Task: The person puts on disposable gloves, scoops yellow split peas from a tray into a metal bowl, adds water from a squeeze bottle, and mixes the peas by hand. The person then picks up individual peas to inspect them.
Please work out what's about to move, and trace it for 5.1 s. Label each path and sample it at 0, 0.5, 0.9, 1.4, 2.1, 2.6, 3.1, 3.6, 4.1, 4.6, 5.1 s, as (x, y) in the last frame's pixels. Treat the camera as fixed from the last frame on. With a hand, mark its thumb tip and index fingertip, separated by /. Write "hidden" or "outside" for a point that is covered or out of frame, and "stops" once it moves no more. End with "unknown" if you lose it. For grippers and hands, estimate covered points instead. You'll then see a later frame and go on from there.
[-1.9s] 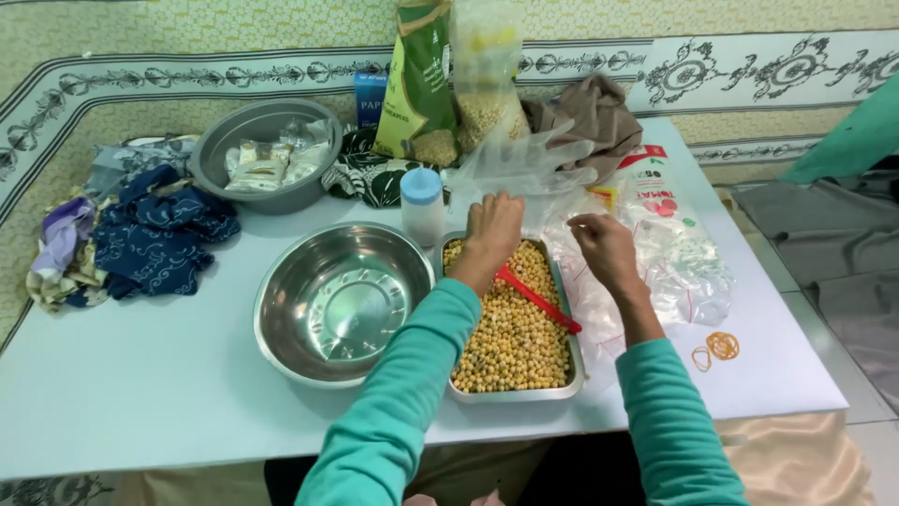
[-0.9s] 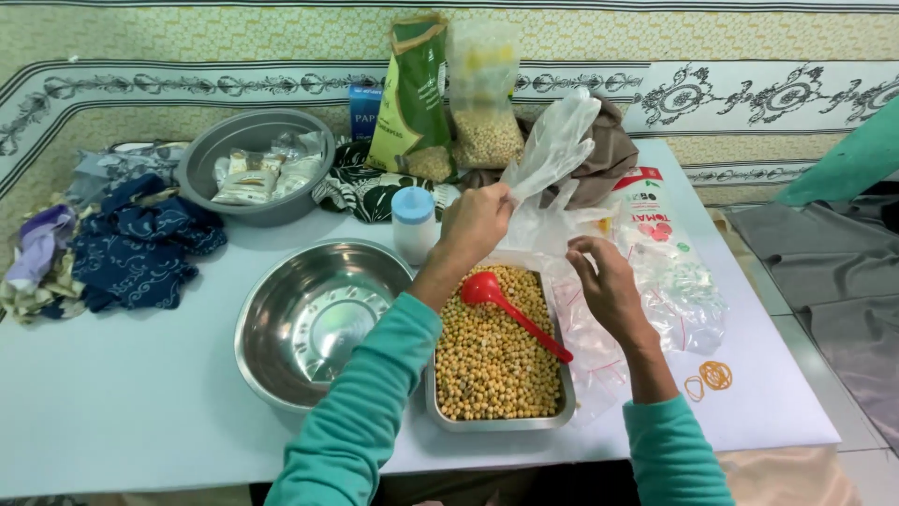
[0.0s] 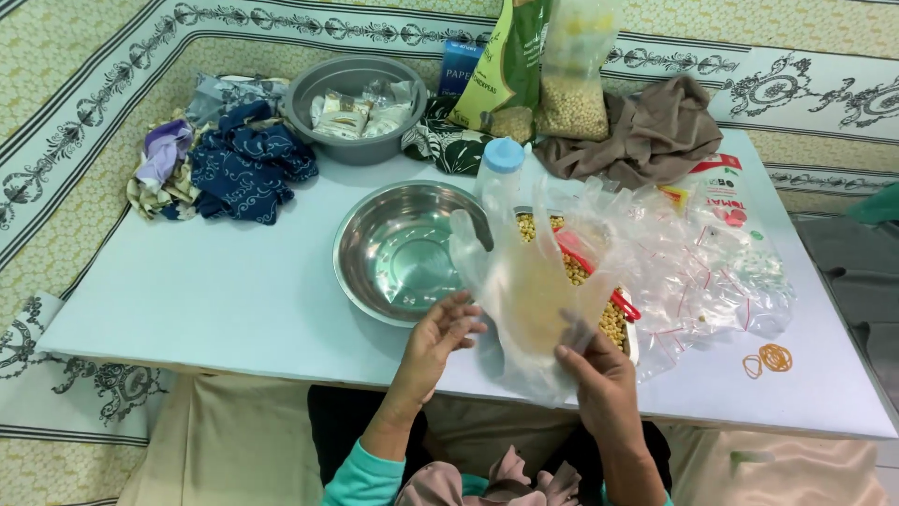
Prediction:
clear disposable glove: (538, 292) (528, 277) (522, 291) (524, 312) (529, 296) (523, 290) (513, 300) (535, 288) (585, 296) (606, 326) (595, 325)
left hand: (465, 324)/(469, 296) (498, 327)/(512, 339) (481, 290)/(511, 270) (525, 356)/(477, 293) (530, 343)/(532, 331) (538, 345)/(539, 334) (547, 369)/(557, 358) (622, 424)/(627, 406) (585, 398)/(589, 392) (544, 384)/(548, 379) (535, 416)/(532, 408)
right hand: (561, 356)/(566, 314) (515, 373)/(514, 341) (591, 353)/(577, 321) (580, 342)/(587, 340) (603, 364)/(611, 355) (553, 364)/(549, 347) (521, 361)/(518, 323) (555, 324)/(538, 283) (596, 322)/(578, 291) (587, 326)/(600, 289) (547, 318)/(594, 273)

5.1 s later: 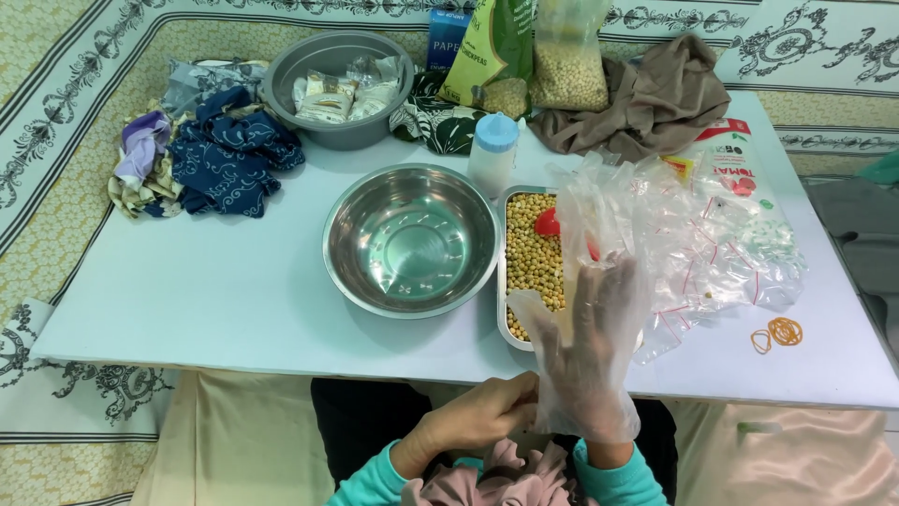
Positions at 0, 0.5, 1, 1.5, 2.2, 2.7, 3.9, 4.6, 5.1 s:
clear disposable glove: (590, 323) (588, 331) (589, 337) (620, 354) (640, 344) (654, 351) (806, 418) (857, 497) (802, 464)
orange rubber band: (760, 340) (760, 340) (760, 340) (760, 340) (760, 340) (760, 340) hidden (744, 317) (763, 382)
left hand: (531, 416)/(530, 407) (521, 415)/(525, 410) (520, 434)/(526, 432) (578, 415)/(563, 399) (580, 429)/(556, 423) (641, 441)/(607, 380) (688, 489)/(664, 471) (746, 328)/(754, 326) (774, 389)/(763, 387)
right hand: (540, 316)/(587, 268) (528, 314)/(555, 267) (535, 315)/(588, 258) (702, 346)/(663, 264) (727, 312)/(668, 248) (721, 371)/(718, 274) outside outside (776, 389)/(781, 377)

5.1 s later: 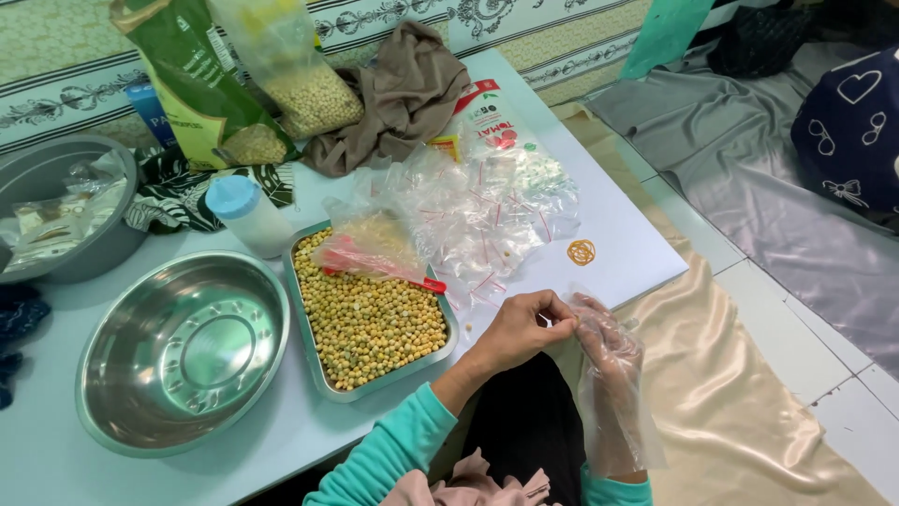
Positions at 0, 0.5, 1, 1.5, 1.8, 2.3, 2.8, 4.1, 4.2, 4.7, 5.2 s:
clear disposable glove: (615, 382) (532, 406) (455, 430) (483, 424) (437, 471) (404, 423) (460, 346) (441, 334) (447, 332) (459, 305) (440, 377)
clear disposable glove: (377, 236) (377, 236) (377, 236) (377, 236) (377, 236) (377, 236) (377, 236) (377, 236) (377, 236) (377, 236) (367, 290)
orange rubber band: (573, 318) (475, 340) (379, 365) (393, 402) (423, 431) (457, 433) (461, 389) (462, 395) (467, 390) (491, 346) (461, 426)
left hand: (573, 327)/(567, 327) (445, 348)/(481, 338) (401, 382)/(391, 329) (404, 427)/(425, 387) (439, 435)/(466, 423) (452, 395)/(466, 385) (439, 391)/(435, 378) (464, 411)/(461, 405) (470, 408)/(464, 404) (445, 403)/(448, 393) (358, 364)/(366, 353)
right hand: (576, 325)/(579, 311) (490, 351)/(486, 347) (402, 379)/(400, 369) (424, 393)/(412, 363) (340, 433)/(320, 377) (404, 419)/(349, 325) (473, 295)/(441, 249) (389, 293)/(398, 263) (407, 292)/(407, 261) (386, 291)/(398, 253) (378, 343)/(383, 341)

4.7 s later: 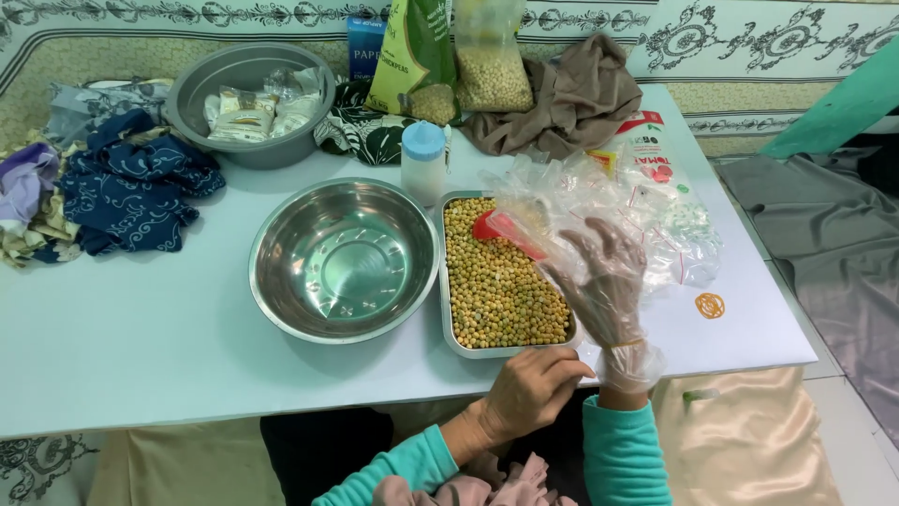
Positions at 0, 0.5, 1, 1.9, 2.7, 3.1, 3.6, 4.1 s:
clear disposable glove: (607, 298) (585, 353) (555, 388) (536, 397) (532, 417) (528, 422) stops
clear disposable glove: (530, 214) (509, 260) (498, 286) (509, 278) (486, 302) (493, 304) (487, 310) (482, 310)
orange rubber band: (625, 344) (596, 402) (567, 426) hidden hidden hidden hidden hidden
left hand: (575, 379)/(586, 370) (503, 319)/(504, 313) (479, 367)/(484, 382) (498, 349)/(492, 337) (460, 305)/(481, 260) (447, 292)/(487, 260) (448, 303)/(482, 260) (432, 299)/(464, 261)
right hand: (539, 265)/(561, 235) (530, 306)/(540, 305) (516, 344)/(515, 337) (474, 350)/(475, 349) (473, 381)/(471, 380) (466, 389)/(469, 394) stops

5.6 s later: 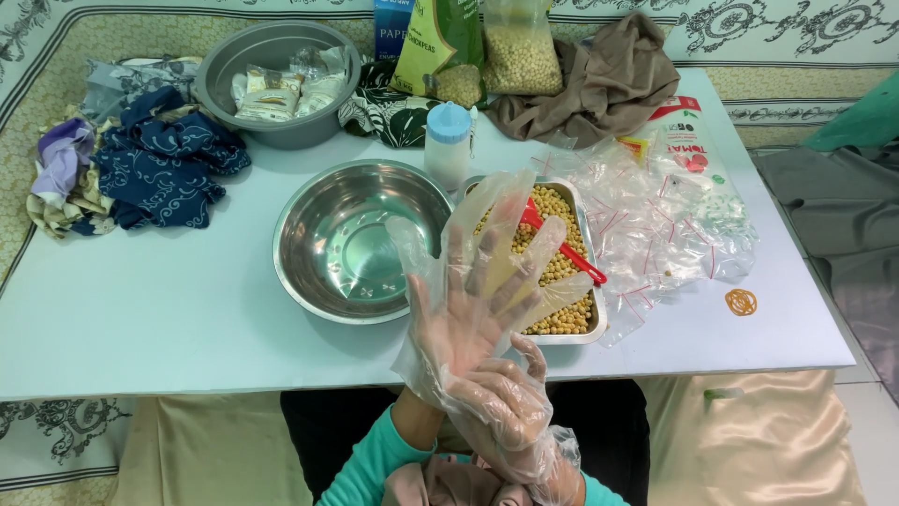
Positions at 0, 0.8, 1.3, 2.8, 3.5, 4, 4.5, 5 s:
clear disposable glove: (513, 415) (534, 420) (492, 441) (772, 378) (787, 336) (793, 333) (721, 366) (657, 370)
clear disposable glove: (471, 302) (466, 308) (452, 321) (508, 304) (542, 355) (539, 361) (557, 368) (527, 370)
orange rubber band: hidden hidden hidden hidden (742, 295) (741, 283) (654, 309) (603, 328)
left hand: (410, 274)/(456, 230) (417, 265)/(487, 199) (408, 265)/(456, 219) (534, 227)/(569, 208) (596, 302)/(612, 303) (595, 315)/(609, 315) (625, 325)/(643, 329) (582, 319)/(594, 326)
right hand: (449, 384)/(450, 390) (478, 386)/(477, 388) (429, 418)/(427, 431) (746, 314)/(743, 311) (745, 288)/(748, 299) (755, 285)/(757, 295) (668, 313)/(668, 313) (603, 334)/(608, 327)

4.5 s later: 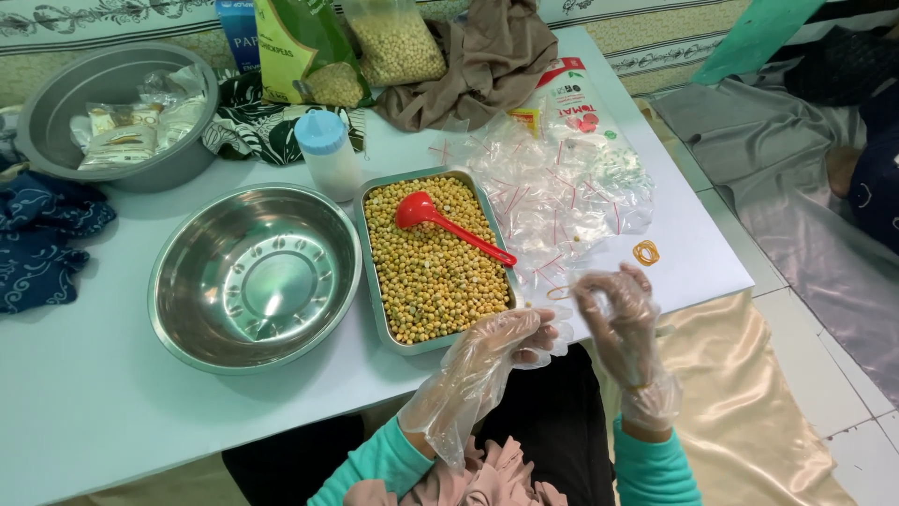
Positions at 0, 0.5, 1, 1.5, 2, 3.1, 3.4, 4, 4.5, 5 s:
clear disposable glove: (629, 337) (569, 358) (556, 372) (558, 386) (544, 427) (483, 476) (476, 488) (497, 458) (488, 435) (480, 431)
clear disposable glove: (475, 377) (441, 389) (430, 397) (413, 411) (415, 405) (429, 358) (409, 360) (382, 350) (381, 359) (383, 360)
orange rubber band: (560, 292) (511, 326) (489, 329) (479, 353) (471, 377) (408, 390) (395, 418) (384, 408) (380, 417) (386, 403)
left hand: (531, 318)/(552, 316) (487, 323)/(501, 326) (483, 315)/(494, 334) (458, 327)/(470, 346) (456, 348)/(459, 309) (482, 375)/(473, 277) (481, 322)/(449, 258) (355, 287)/(390, 239) (357, 287)/(379, 259) (369, 289)/(384, 265)
right hand: (574, 293)/(574, 293) (514, 331)/(515, 324) (491, 344)/(492, 333) (484, 360)/(489, 348) (491, 411)/(480, 407) (409, 454)/(404, 402) (411, 483)/(399, 466) (435, 446)/(418, 428) (425, 430)/(417, 425) (403, 430)/(410, 412)

